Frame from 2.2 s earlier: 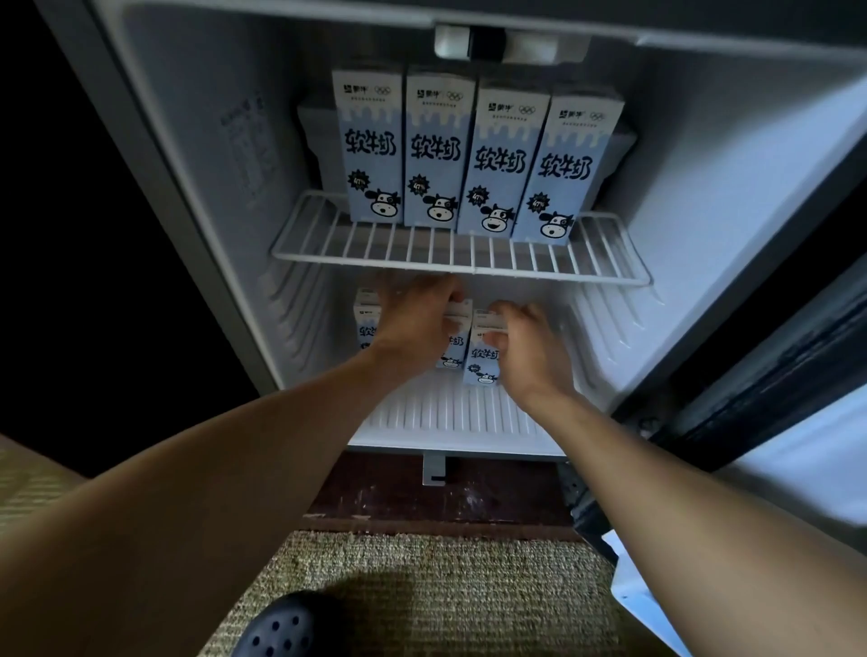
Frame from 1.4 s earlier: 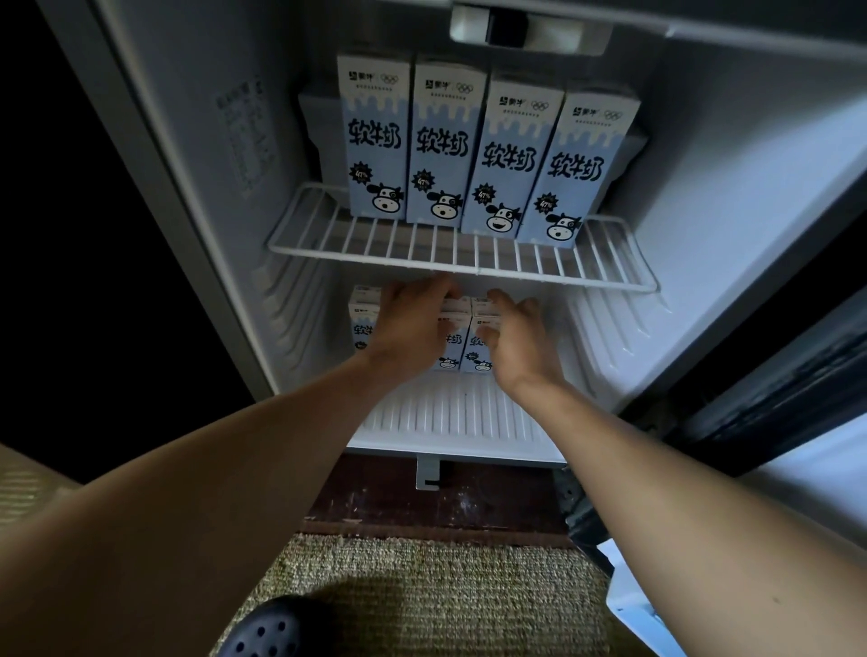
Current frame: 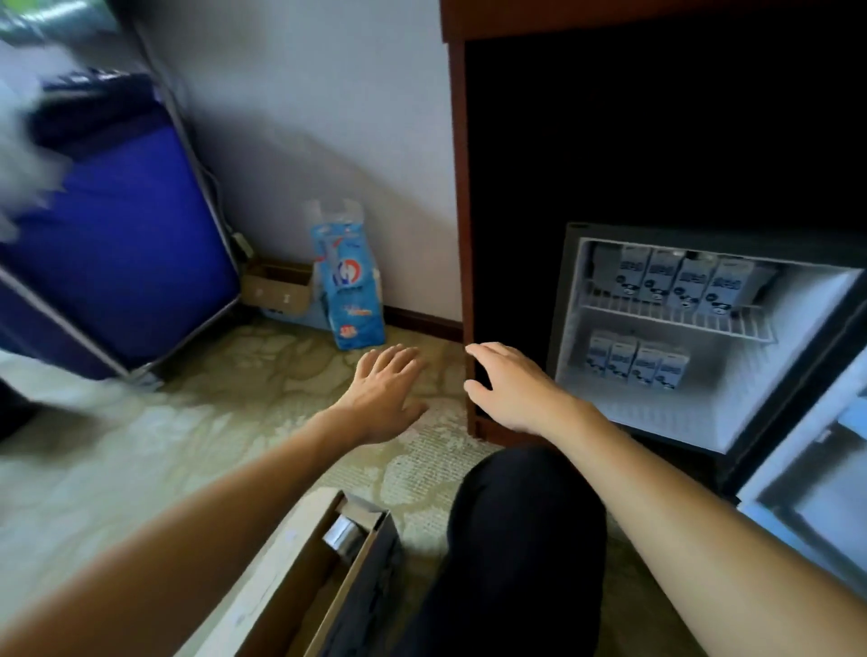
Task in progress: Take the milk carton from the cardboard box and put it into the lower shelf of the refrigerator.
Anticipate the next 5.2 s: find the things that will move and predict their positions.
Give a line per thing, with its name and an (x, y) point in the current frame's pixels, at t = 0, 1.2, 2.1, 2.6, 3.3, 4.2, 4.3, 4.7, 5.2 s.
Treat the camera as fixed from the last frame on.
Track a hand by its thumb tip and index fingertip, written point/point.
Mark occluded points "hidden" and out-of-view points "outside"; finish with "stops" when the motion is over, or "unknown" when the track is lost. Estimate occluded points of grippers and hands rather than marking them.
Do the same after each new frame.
blue and white milk carton: (344, 539) (337, 536) (353, 465) (489, 394) (665, 381) (694, 388) (688, 386) (693, 377) (690, 373)
left hand: (430, 400)/(428, 354) (340, 547)/(328, 541) (360, 464)/(358, 434) (482, 397)/(475, 376) (658, 399)/(636, 384) (656, 377)/(669, 342) (652, 379)/(668, 341) (649, 379)/(672, 341) (642, 379)/(670, 342)
right hand: (466, 376)/(469, 338) (351, 503)/(352, 476) (370, 460)/(364, 425) (497, 380)/(493, 364) (679, 378)/(681, 351) (696, 380)/(705, 362) (696, 377)/(705, 361) (711, 369)/(708, 355) (701, 363)/(701, 349)

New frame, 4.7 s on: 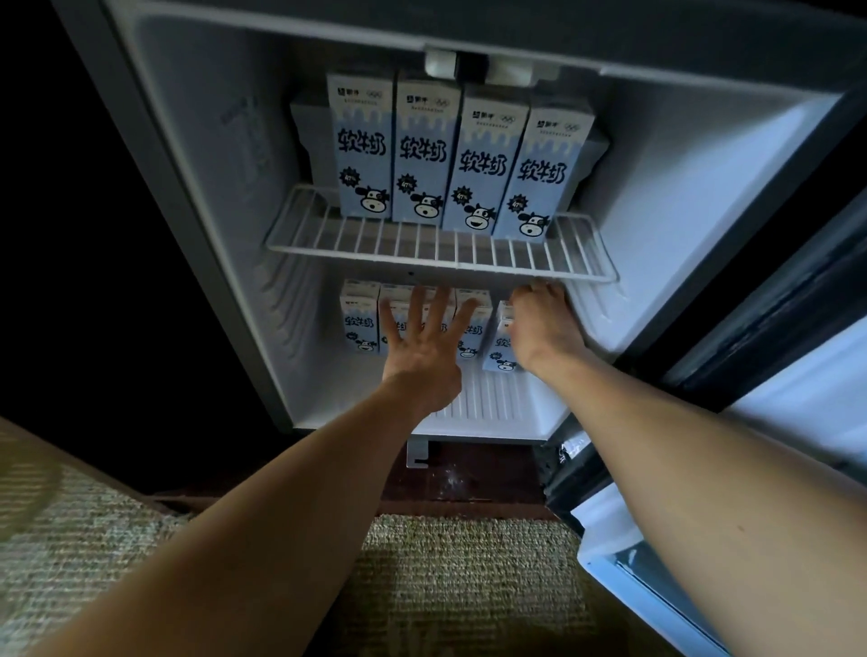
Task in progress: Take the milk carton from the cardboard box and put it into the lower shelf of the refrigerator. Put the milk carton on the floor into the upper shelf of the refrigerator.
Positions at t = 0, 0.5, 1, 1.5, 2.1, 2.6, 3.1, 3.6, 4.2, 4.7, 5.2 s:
left hand: (445, 357)/(470, 289) (435, 357)/(466, 291) (436, 359)/(468, 291) (418, 416)/(448, 334) unknown
right hand: (526, 324)/(520, 301) (512, 315)/(510, 292) (505, 330)/(503, 289) (494, 403)/(489, 345) unknown

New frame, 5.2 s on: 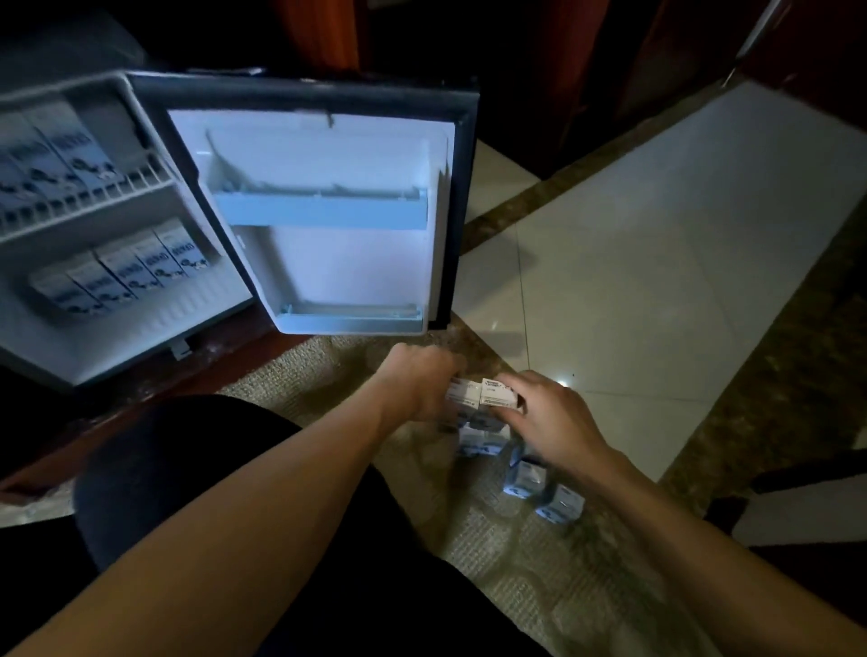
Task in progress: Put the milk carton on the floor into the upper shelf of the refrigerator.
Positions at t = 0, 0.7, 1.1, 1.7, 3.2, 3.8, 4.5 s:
blue and white milk carton: (462, 398) (204, 251) (17, 237) outside outside stops
blue and white milk carton: (497, 400) (259, 242) (76, 224) outside outside stops
left hand: (461, 405)/(459, 382) (210, 258)/(200, 229) (36, 244)/(3, 211) outside outside outside (52, 273)/(25, 217)
right hand: (494, 405)/(491, 383) (263, 256)/(253, 223) (89, 234)/(63, 198) outside (28, 216)/(36, 193) (36, 231)/(40, 201) (94, 259)/(75, 205)

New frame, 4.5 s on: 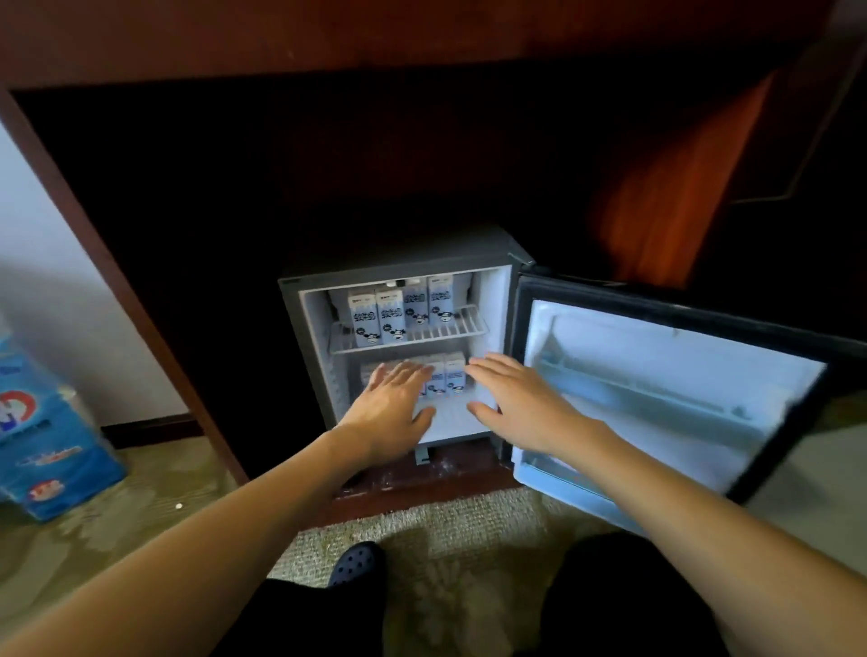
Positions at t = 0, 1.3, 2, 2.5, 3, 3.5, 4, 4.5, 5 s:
blue and white milk carton: hidden outside outside outside outside (785, 570) (538, 408) (441, 344) (433, 329)
blue and white milk carton: hidden outside outside outside outside (843, 592) (580, 406) (475, 337) (460, 324)
left hand: (436, 399)/(432, 355) outside outside outside outside (785, 587)/(789, 547) (534, 420)/(539, 394) (437, 353)/(438, 327) (428, 334)/(428, 310)
right hand: (466, 398)/(464, 355) outside outside outside outside (825, 611)/(837, 561) (575, 423)/(572, 390) (473, 355)/(470, 324) (456, 337)/(454, 311)

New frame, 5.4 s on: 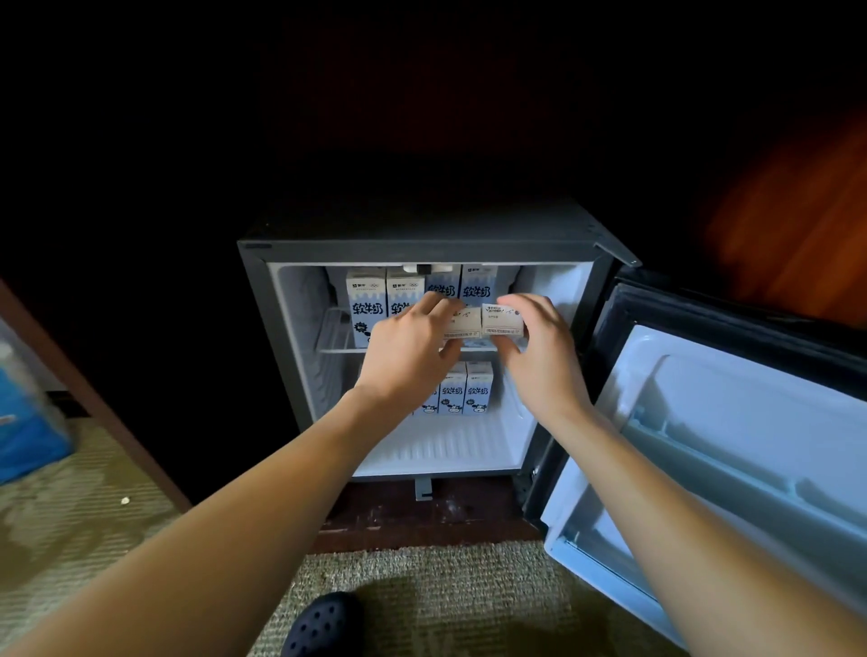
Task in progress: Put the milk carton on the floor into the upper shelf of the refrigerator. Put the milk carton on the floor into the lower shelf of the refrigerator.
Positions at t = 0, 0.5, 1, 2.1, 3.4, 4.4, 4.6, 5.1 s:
blue and white milk carton: (463, 325) (463, 315) (454, 311) (443, 309) stops
blue and white milk carton: (501, 324) (495, 312) (485, 309) stops
left hand: (457, 334)/(458, 297) (451, 322)/(449, 291) (444, 300)/(439, 270) (420, 387)/(423, 324) outside outside outside outside
right hand: (496, 336)/(499, 302) (489, 322)/(510, 280) (476, 307)/(490, 284) (470, 356)/(492, 323) outside outside outside outside

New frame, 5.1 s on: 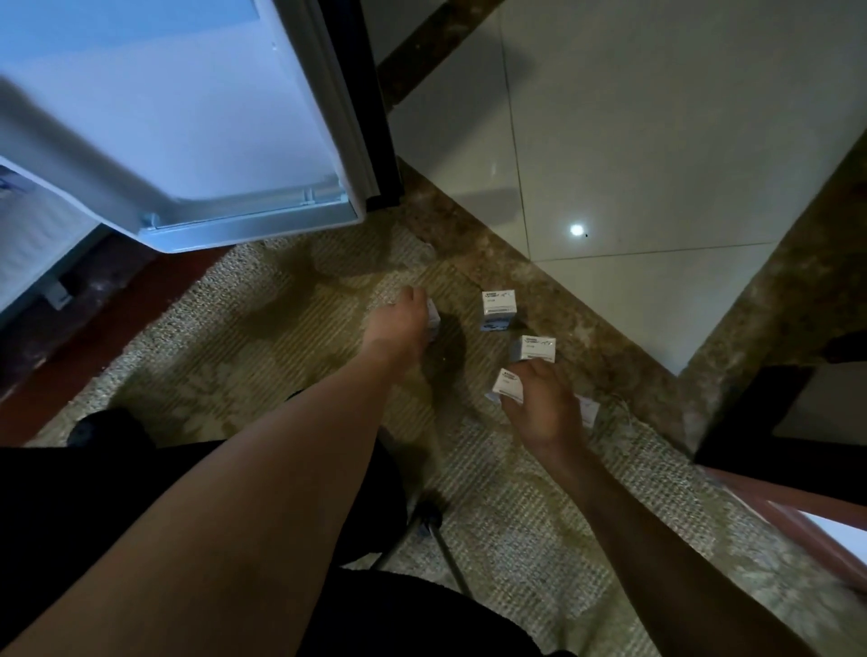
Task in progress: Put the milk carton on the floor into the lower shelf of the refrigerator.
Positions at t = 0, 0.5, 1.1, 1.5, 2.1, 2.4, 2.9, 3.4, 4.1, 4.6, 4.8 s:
blue and white milk carton: (428, 316) (345, 284) (128, 249) outside outside outside outside outside outside outside hidden
blue and white milk carton: (507, 386) (412, 304) (183, 236) outside outside outside outside outside outside outside hidden
left hand: (420, 330)/(414, 297) (340, 300)/(343, 249) (109, 268)/(75, 212) outside outside outside outside outside outside outside outside
right hand: (506, 403)/(509, 378) (410, 310)/(410, 274) (168, 240)/(168, 205) outside outside outside outside outside outside outside outside

